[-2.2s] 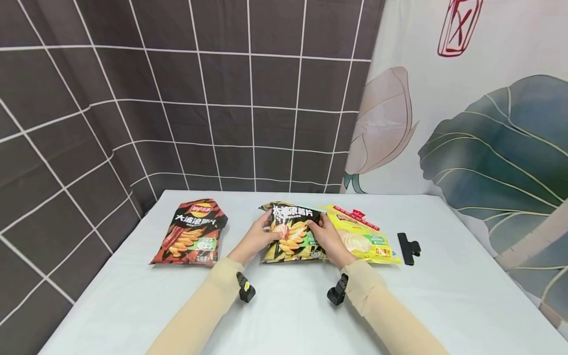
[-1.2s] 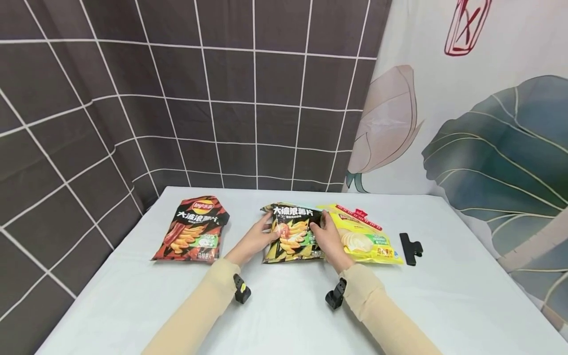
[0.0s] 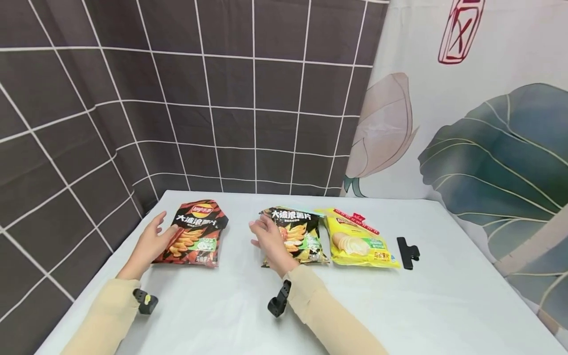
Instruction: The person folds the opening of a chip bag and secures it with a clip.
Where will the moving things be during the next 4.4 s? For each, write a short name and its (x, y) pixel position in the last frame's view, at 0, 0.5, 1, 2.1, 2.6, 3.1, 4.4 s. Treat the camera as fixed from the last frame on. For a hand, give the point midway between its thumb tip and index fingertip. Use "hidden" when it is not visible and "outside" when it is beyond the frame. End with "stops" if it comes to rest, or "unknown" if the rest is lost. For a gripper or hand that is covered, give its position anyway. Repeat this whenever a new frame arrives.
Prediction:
red and black chip bag: (192, 235) (192, 235) (193, 233) (208, 232) (225, 222) (250, 223) (297, 244)
left hand: (172, 218) (169, 222) (175, 226) (189, 223) (204, 216) (229, 221) (282, 246)
right hand: (258, 220) (233, 233) (225, 246) (231, 245) (250, 237) (277, 241) (326, 260)

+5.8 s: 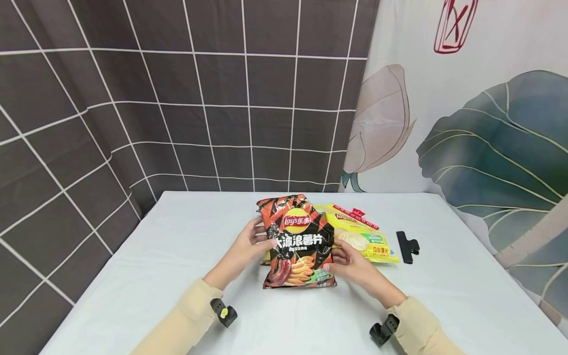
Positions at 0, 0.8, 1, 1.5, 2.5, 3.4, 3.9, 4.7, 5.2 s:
left hand: (273, 228) (275, 193) (283, 190) (300, 193) (306, 202) (302, 206) stops
right hand: (331, 252) (338, 230) (338, 229) (335, 229) (333, 232) (332, 236) (332, 238) (367, 232) (396, 230)

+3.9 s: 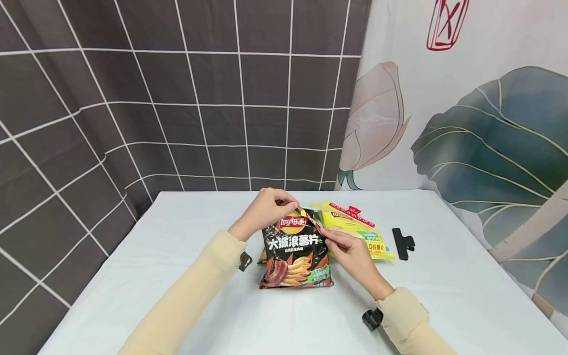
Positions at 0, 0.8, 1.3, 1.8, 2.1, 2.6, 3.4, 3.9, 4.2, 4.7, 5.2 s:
black bag clip: (403, 244) (403, 244) (403, 244) (403, 244) (403, 244) (400, 245) (398, 237) (385, 221) (369, 217) (347, 213) (331, 218)
right hand: (328, 236) (362, 230) (392, 227) (410, 232) (414, 235) (414, 241) (412, 232) (397, 216) (382, 207) (359, 203) (340, 206)

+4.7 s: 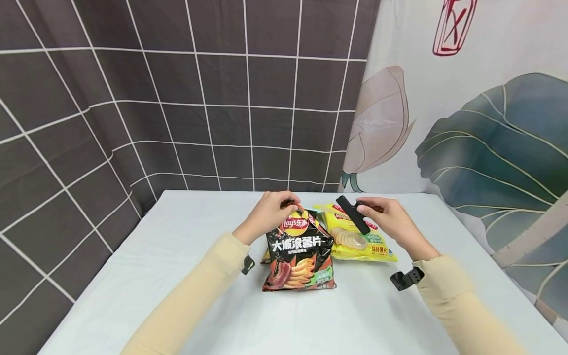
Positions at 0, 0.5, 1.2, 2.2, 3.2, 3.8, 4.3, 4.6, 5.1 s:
black bag clip: (354, 214) (338, 218) (325, 219) (314, 221) (312, 223) stops
left hand: (303, 206) (303, 206) (303, 206) (303, 205) (294, 198) (270, 203) (271, 221) (275, 227) (281, 238)
right hand: (363, 205) (344, 208) (331, 209) (320, 212) (318, 212) (321, 218) (320, 224) (320, 241) (321, 241)

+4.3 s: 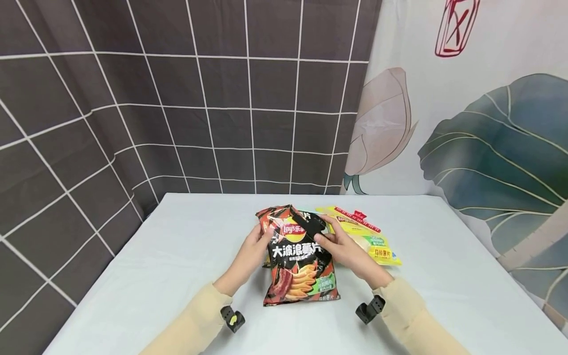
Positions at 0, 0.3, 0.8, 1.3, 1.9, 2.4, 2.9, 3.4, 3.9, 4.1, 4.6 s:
red and black chip bag: (298, 255) (298, 257) (298, 258) (295, 259) (273, 251) (247, 242) (225, 235) (212, 230) (203, 230) (204, 231) (208, 235)
black bag clip: (310, 224) (312, 228) (312, 227) (310, 229) (290, 222) (266, 213) (243, 207) (232, 205) (226, 206) (226, 209) (229, 213)
left hand: (273, 223) (277, 230) (283, 241) (278, 239) (255, 226) (229, 214) (209, 208) (197, 204) (191, 200) (192, 202) (189, 211)
right hand: (322, 227) (322, 244) (323, 244) (319, 244) (298, 239) (275, 236) (256, 242) (237, 242) (231, 244) stops

